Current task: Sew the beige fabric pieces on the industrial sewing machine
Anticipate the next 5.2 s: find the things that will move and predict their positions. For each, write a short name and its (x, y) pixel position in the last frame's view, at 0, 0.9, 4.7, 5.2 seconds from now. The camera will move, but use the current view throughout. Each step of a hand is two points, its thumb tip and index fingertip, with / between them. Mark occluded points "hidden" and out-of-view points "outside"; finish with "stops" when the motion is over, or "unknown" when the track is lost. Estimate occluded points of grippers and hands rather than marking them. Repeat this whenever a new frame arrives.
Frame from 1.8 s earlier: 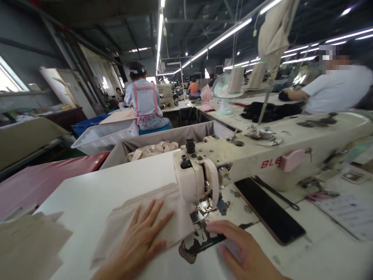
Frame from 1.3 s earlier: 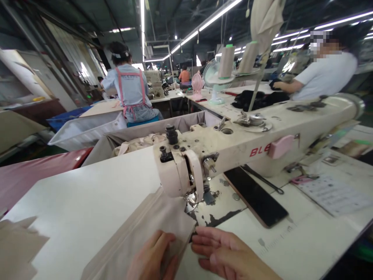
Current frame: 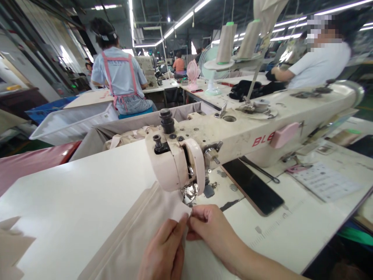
folded beige fabric piece: (143, 237) (154, 245) (162, 251) (160, 230)
left hand: (180, 241)/(190, 215) (182, 207)/(186, 210) (198, 276)/(201, 256) unknown
right hand: (185, 222)/(187, 230) (186, 219)/(189, 221) unknown

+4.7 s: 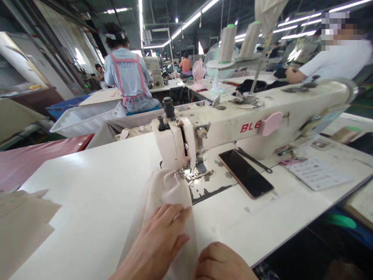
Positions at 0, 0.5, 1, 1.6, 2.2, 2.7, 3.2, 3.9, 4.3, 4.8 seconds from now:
folded beige fabric piece: (162, 229) (160, 207) (158, 191) (150, 173) (145, 204) (144, 197) (142, 202) (140, 204) (142, 203) (139, 200)

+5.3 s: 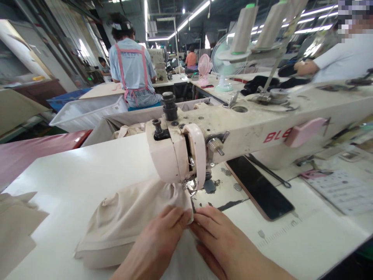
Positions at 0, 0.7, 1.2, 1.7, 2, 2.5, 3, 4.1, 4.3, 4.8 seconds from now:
folded beige fabric piece: (133, 223) (128, 210) (129, 213) (129, 212) (126, 213) (126, 212) stops
left hand: (183, 227)/(193, 216) (181, 201)/(191, 196) (183, 200)/(189, 203) (187, 200)/(191, 204) (185, 200)/(190, 203) (182, 194)/(185, 202) (181, 195)/(184, 202) (177, 185)/(179, 189) stops
right hand: (203, 244)/(185, 226) (208, 220)/(185, 200) (207, 222)/(184, 203) (209, 219)/(191, 207) (211, 219)/(188, 200) (208, 214)/(188, 197) (208, 213)/(186, 194) (208, 209)/(195, 203) (207, 208)/(193, 201) (207, 210)/(202, 210)

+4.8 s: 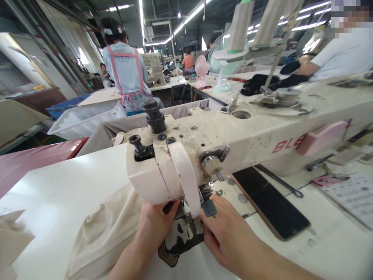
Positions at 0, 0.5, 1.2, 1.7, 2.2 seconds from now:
folded beige fabric piece: (115, 233) (115, 232) outside outside outside
left hand: (175, 200)/(178, 198) (175, 201)/(177, 203) (128, 256)/(132, 251) unknown
right hand: (208, 228)/(203, 230) (207, 229)/(193, 219) outside/(154, 251) outside/(156, 265) outside

